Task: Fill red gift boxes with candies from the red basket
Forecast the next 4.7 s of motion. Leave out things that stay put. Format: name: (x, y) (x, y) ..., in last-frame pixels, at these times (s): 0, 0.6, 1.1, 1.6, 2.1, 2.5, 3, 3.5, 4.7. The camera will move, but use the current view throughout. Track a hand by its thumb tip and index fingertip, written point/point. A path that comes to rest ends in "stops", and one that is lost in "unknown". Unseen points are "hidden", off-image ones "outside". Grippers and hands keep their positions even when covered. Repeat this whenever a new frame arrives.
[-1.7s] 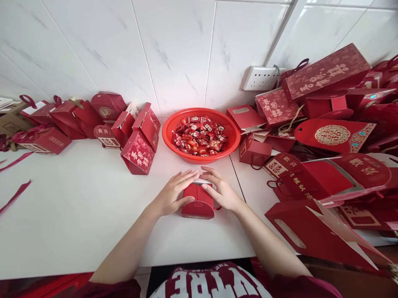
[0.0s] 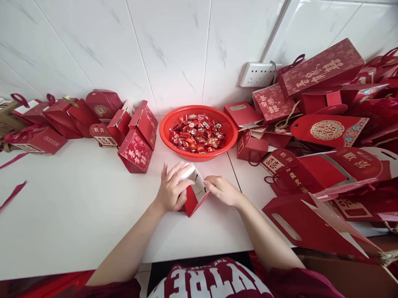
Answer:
red gift box with rounded flaps and cord handle: (194, 192) (193, 183) (194, 178) (196, 184) (197, 188) (196, 180) stops
left hand: (186, 190)/(195, 184) (174, 180)/(173, 191) (180, 184)/(192, 176) (193, 202)/(185, 192) (193, 208)/(195, 174) (198, 197)/(186, 160) (196, 196)/(186, 160) (196, 198)/(189, 164) (180, 155)/(183, 147)
right hand: (204, 182)/(212, 193) (208, 179)/(218, 189) (208, 181)/(206, 179) (203, 203)/(198, 172) (205, 203)/(203, 165) (201, 191)/(201, 163) (215, 139)/(216, 140) (200, 139)/(193, 137) (209, 148)/(203, 132)

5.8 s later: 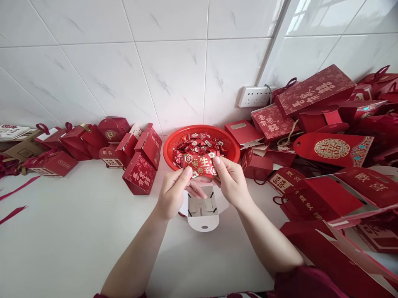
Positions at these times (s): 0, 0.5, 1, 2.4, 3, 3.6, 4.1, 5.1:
red snack packet with printed characters: (200, 165) (201, 171) (199, 176) (190, 174) (197, 172) (196, 180) (205, 211) (204, 212)
left hand: (194, 168)/(203, 178) (189, 173)/(197, 195) (197, 171)/(200, 155) (203, 174)/(206, 161) (204, 171)/(211, 162) (194, 175)/(198, 161) (198, 198)/(205, 187) (193, 207)/(203, 180)
right hand: (215, 159)/(218, 177) (217, 160)/(221, 179) (203, 179)/(213, 189) (204, 173)/(203, 171) (206, 167)/(204, 170) (207, 180)/(205, 175) (208, 207)/(205, 211) unknown

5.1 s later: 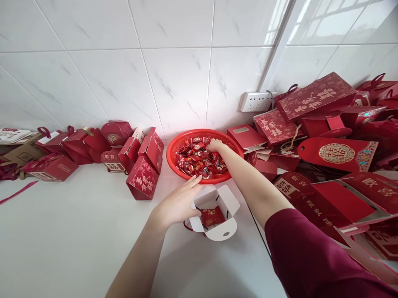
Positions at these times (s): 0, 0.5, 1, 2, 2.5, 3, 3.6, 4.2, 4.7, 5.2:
red and white wrapped candy: hidden hidden (208, 169) (197, 210) stops
left hand: (199, 212)/(208, 184) (204, 211)/(209, 186) (204, 172)/(203, 171) (184, 178)/(189, 175) stops

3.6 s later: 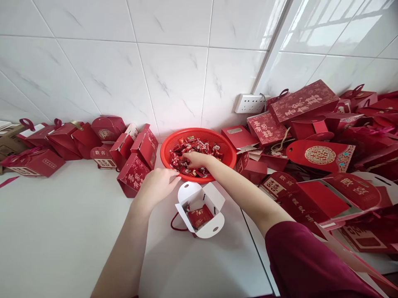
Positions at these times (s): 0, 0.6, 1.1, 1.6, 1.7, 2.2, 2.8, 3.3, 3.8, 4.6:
left hand: (179, 176)/(182, 176) (179, 177)/(182, 175) (179, 177)/(182, 176) (180, 176)/(183, 176) (180, 176)/(183, 175) (180, 176)/(183, 176) (180, 176)/(183, 176) (176, 190)/(180, 192) (189, 208)/(182, 187) (210, 240)/(204, 208)
right hand: (189, 165)/(182, 160) (190, 164)/(184, 161) (194, 158)/(188, 160) unknown

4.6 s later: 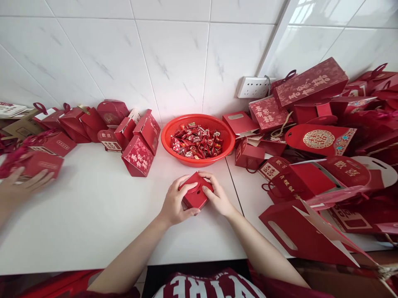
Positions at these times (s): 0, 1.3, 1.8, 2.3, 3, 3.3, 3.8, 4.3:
red gift box with rounded flaps and cord handle: (196, 192) (71, 126) hidden hidden (103, 127) (104, 126) (97, 123) (97, 123)
left hand: (200, 211)/(197, 185) (60, 116)/(46, 114) unknown
right hand: (204, 187)/(200, 176) (207, 186)/(204, 178) (205, 186)/(201, 180) (204, 188)/(199, 181) (204, 188)/(199, 182) (203, 189)/(198, 183) (203, 187)/(199, 180) (293, 217)/(293, 207)

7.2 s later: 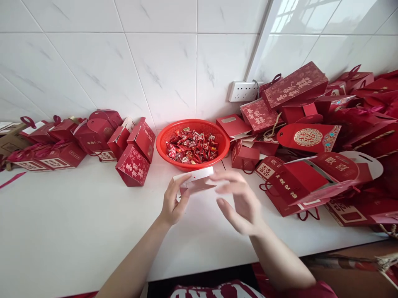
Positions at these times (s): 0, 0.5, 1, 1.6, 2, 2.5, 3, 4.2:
left hand: (187, 191)/(189, 175) (191, 198)/(196, 182) (189, 197)/(197, 184) (183, 178)/(198, 162) (176, 177)/(194, 171) (177, 145)/(178, 140) (180, 154)/(176, 148) (197, 164)/(191, 146)

